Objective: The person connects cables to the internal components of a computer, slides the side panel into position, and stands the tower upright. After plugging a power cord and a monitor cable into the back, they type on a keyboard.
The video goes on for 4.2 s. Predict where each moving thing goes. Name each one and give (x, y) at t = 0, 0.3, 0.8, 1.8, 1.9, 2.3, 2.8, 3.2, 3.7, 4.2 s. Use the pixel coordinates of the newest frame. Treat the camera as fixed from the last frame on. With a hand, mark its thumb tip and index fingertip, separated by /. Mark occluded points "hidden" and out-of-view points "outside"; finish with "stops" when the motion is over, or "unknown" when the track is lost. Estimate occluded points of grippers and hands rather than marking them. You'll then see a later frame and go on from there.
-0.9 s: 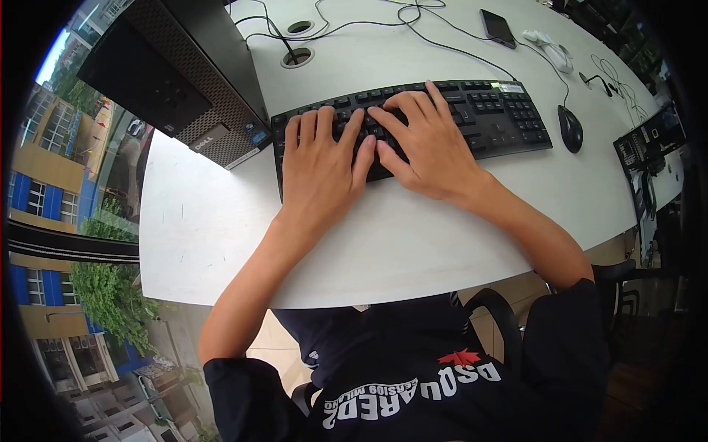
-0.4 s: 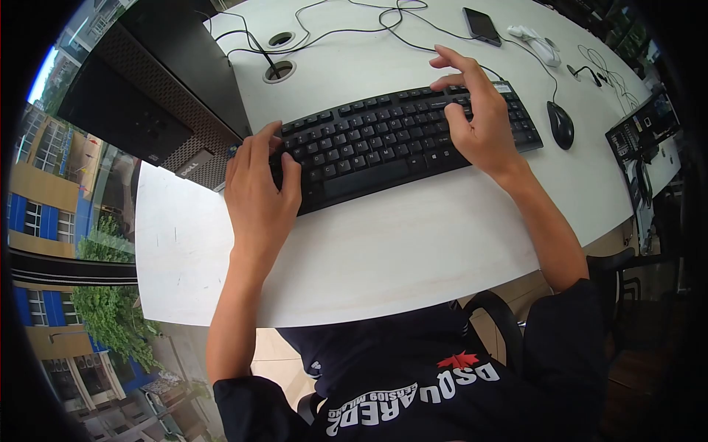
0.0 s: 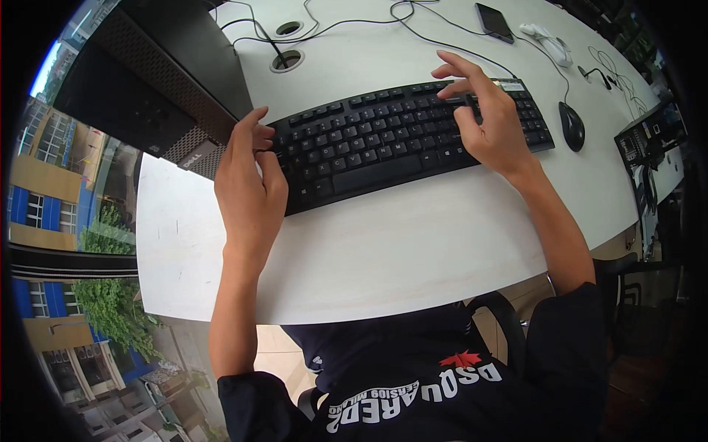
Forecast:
left hand: (256, 153)/(266, 112) (248, 155)/(259, 109) (263, 166)/(278, 104) (279, 167)/(283, 105) (284, 168)/(286, 105) (293, 164)/(298, 117) (323, 152)/(310, 136) (327, 152)/(320, 122) (349, 149)/(338, 121) (365, 148)/(355, 116)
right hand: (464, 109)/(440, 56) (470, 104)/(444, 54) (474, 105)/(439, 57) (457, 127)/(423, 64) (456, 127)/(422, 63) (436, 125)/(419, 88) (410, 135)/(418, 111) (398, 143)/(394, 93) (385, 147)/(390, 111) (383, 153)/(380, 115)

